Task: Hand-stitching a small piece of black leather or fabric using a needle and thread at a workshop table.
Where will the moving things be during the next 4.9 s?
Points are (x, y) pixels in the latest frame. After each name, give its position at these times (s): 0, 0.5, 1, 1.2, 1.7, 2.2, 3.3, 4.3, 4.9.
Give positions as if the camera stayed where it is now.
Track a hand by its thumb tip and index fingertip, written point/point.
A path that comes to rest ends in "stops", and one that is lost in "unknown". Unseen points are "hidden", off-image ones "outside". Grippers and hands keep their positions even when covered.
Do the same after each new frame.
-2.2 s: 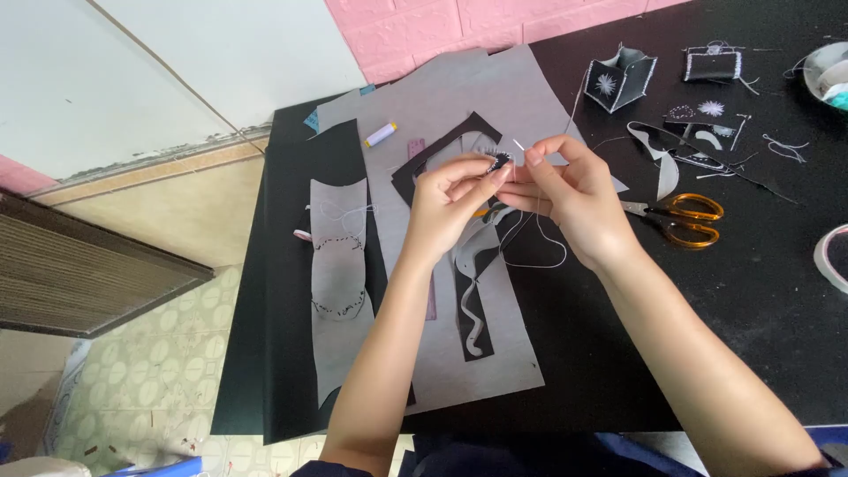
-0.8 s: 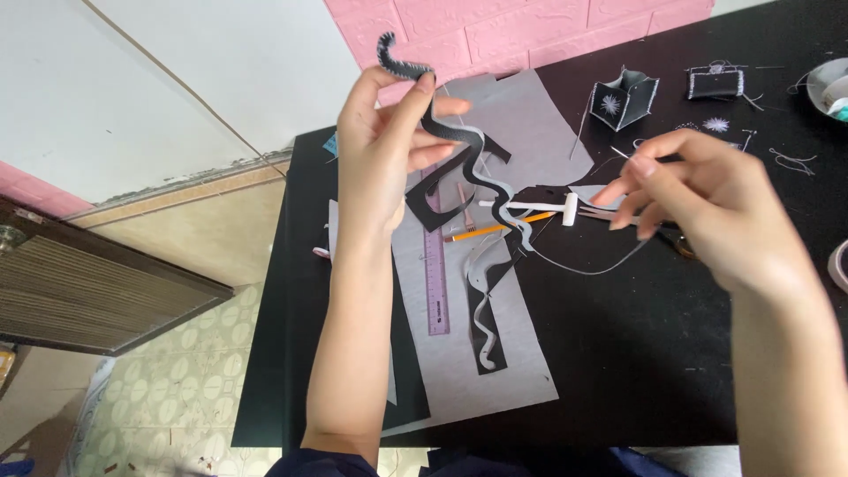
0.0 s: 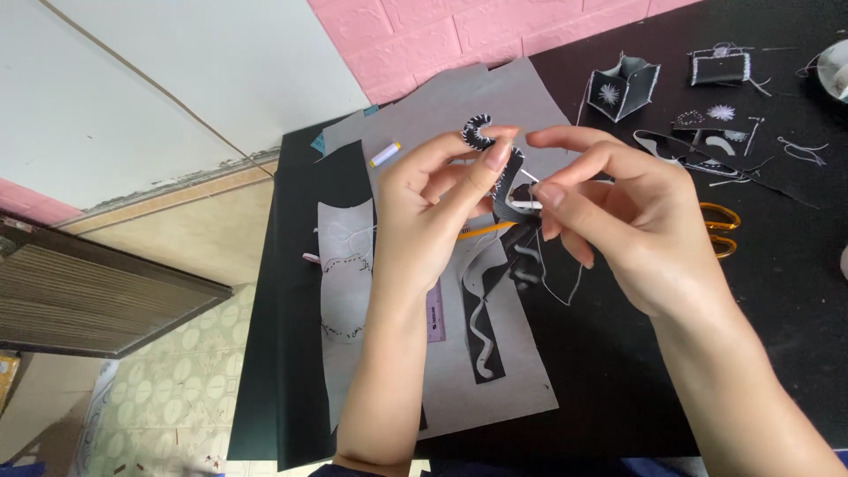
wavy black and grey leather strip: (504, 199) (484, 222) (503, 177) (511, 168) (521, 218) (524, 234) (527, 244) (509, 231) (513, 249)
sewing needle with white thread: (531, 178) (557, 188) (664, 332) (701, 324) (529, 232) (516, 220) (531, 212) (607, 162) (644, 146)
left hand: (500, 148)/(514, 141) (475, 185)/(477, 173) (466, 143)/(465, 138) (469, 138)/(475, 123) (500, 206)/(497, 193) (501, 229)/(499, 217) (500, 236)/(505, 229) (462, 217)/(471, 212) (479, 230)/(488, 228)
right hand: (547, 192)/(548, 203) (571, 198)/(567, 207) (690, 344)/(673, 344) (732, 341)/(709, 333) (546, 243)/(538, 241) (524, 221)/(522, 219) (536, 215)/(538, 217) (606, 174)/(601, 178) (649, 158)/(649, 159)

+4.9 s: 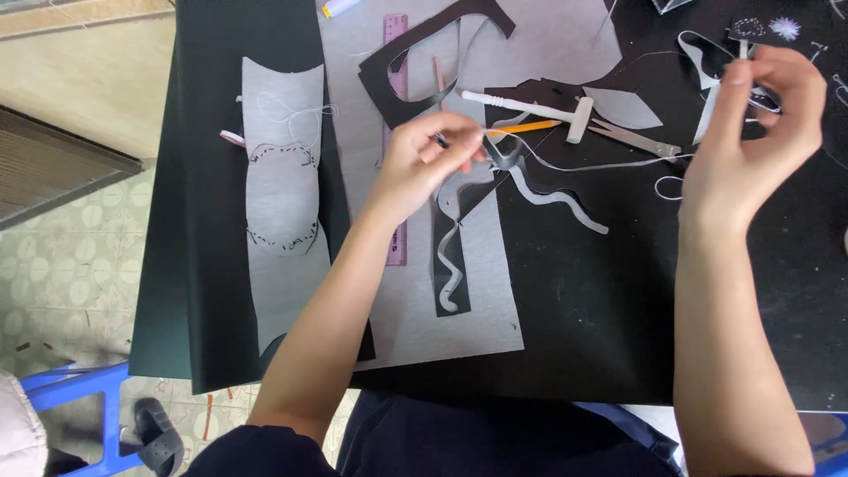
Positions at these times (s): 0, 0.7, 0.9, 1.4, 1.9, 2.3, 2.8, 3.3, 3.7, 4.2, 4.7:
wavy black and grey leather strip: (517, 172) (521, 152) (523, 149) stops
sewing needle with white thread: (743, 50) (519, 149) stops
left hand: (478, 140)/(487, 138) (501, 152)/(505, 140) (505, 156)/(509, 144) (505, 159)/(504, 146) (504, 155)/(503, 144) (505, 152)/(504, 140) (503, 155)/(496, 138) (504, 153)/(504, 145) (504, 157)/(504, 147) (506, 160)/(506, 143) (504, 158)/(503, 152)
right hand: (744, 70)/(741, 72) (532, 162)/(535, 164) (531, 158)/(535, 159) (539, 156)/(537, 156) (540, 156)/(539, 158) (529, 160)/(533, 159) stops

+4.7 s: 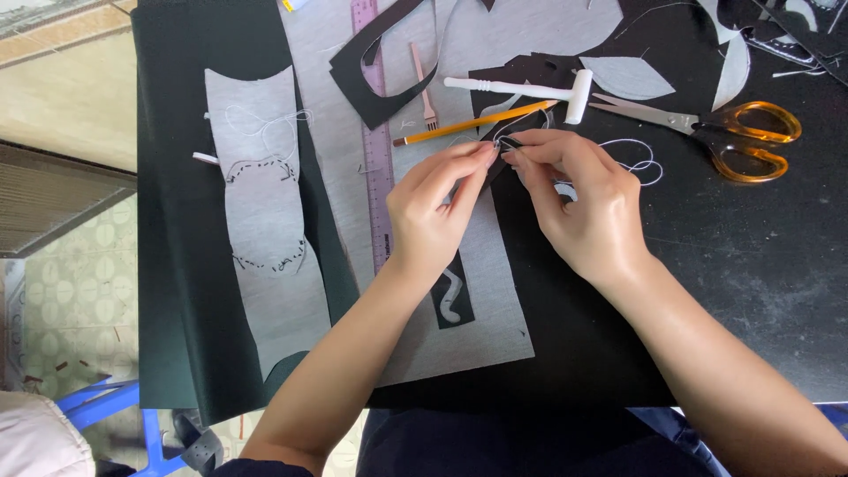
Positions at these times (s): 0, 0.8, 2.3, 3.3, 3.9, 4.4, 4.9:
left hand: (490, 162)/(488, 157) (497, 164)/(498, 161) (487, 164)/(493, 153) (491, 164)/(503, 152) (491, 164)/(498, 150) (498, 172)/(504, 157) (478, 154)/(483, 141)
right hand: (517, 164)/(523, 160) (530, 158)/(530, 159) (524, 156)/(523, 156) (520, 147)/(515, 144) (527, 149)/(516, 145) (530, 151)/(522, 148) (505, 155)/(502, 148)

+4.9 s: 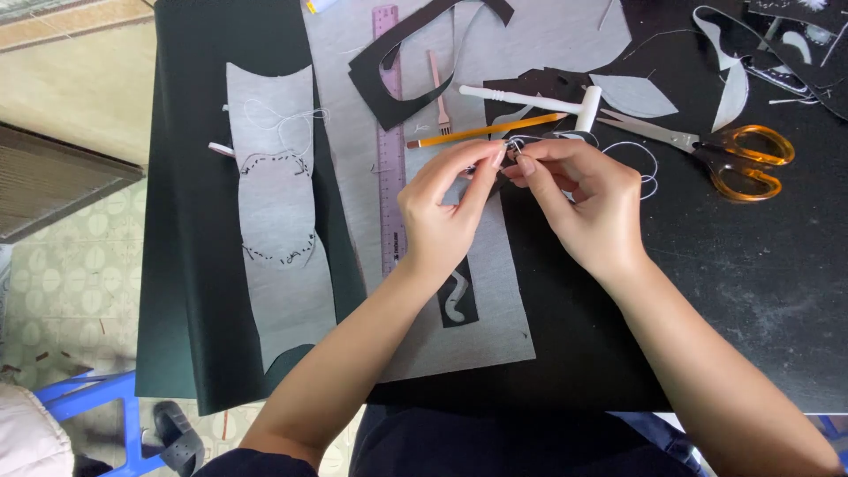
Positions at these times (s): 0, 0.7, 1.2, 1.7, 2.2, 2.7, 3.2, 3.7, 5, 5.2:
wavy black and grey leather strip: (514, 154) (524, 159) (528, 156) (521, 153) (528, 144) (540, 207) (528, 224) (514, 199) (538, 195) (551, 209)
sewing needle with white thread: (511, 151) (523, 156) (522, 156) (521, 155) (507, 141) (513, 188) (487, 199) hidden (518, 164) (522, 167)
left hand: (496, 157)/(503, 145) (509, 166)/(516, 152) (515, 166)/(522, 144) (512, 169)/(517, 145) (491, 156)/(494, 137) (500, 176)/(507, 194) (482, 166)/(481, 188) (499, 174)/(500, 183) (496, 182)/(513, 179) (497, 180)/(514, 179)
right hand: (521, 160)/(519, 154) (537, 152)/(529, 153) (535, 155)/(536, 151) (531, 157)/(532, 152) (558, 141)/(554, 121) (572, 138)/(568, 138) (646, 107)/(657, 49) (515, 180)/(522, 181) (530, 215)/(542, 168) (602, 124)/(558, 160)

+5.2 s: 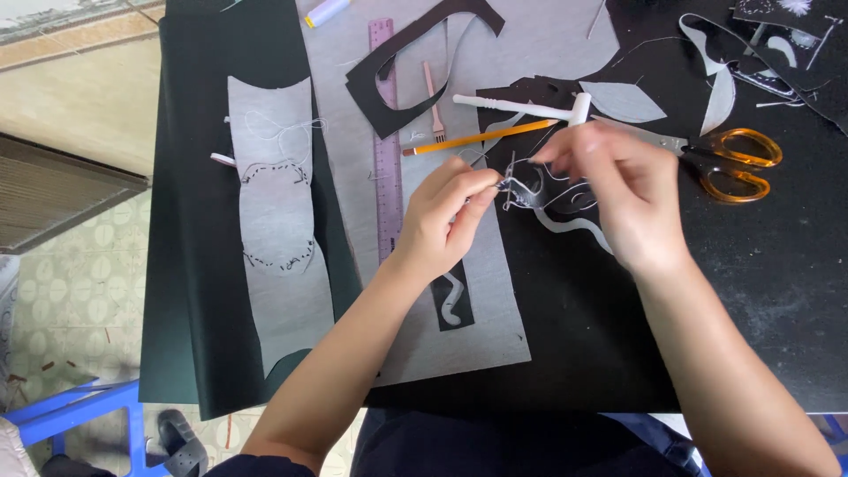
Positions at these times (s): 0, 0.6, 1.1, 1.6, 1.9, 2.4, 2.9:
wavy black and grey leather strip: (541, 212) (528, 171) (512, 173) (479, 218) (461, 221) (452, 228) (470, 240)
sewing needle with white thread: (511, 172) (487, 146) (454, 130) (429, 144) (403, 145) (407, 140) (477, 175)
left hand: (488, 185)/(505, 183) (472, 170)/(479, 167) (445, 153)/(453, 150) (416, 145)/(436, 147) (396, 137)/(402, 167) (406, 136)/(411, 152) (473, 167)/(469, 186)
right hand: (586, 129)/(546, 164) (539, 178)/(523, 154) (532, 182)/(545, 160) (612, 115)/(604, 138) (741, 70)/(712, 63) (645, 173)/(619, 111) (521, 190)/(517, 159)

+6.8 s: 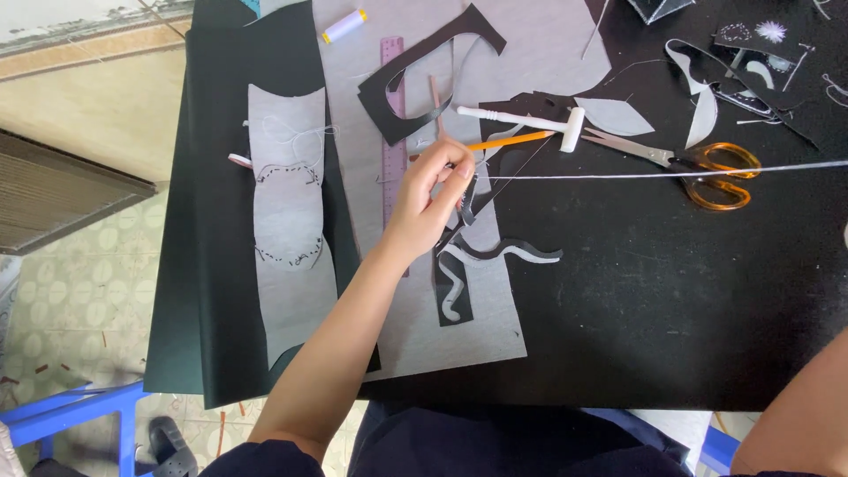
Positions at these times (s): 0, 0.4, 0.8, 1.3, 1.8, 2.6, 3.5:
wavy black and grey leather strip: (457, 241) (455, 242) (454, 242) (457, 235) (472, 213) (482, 210) (535, 210)
left hand: (470, 164)/(474, 181) (468, 158)/(467, 170) (469, 159)/(467, 170) (458, 146)/(463, 152) (452, 147)/(472, 133) (475, 163)/(482, 139) (493, 173)/(509, 158)

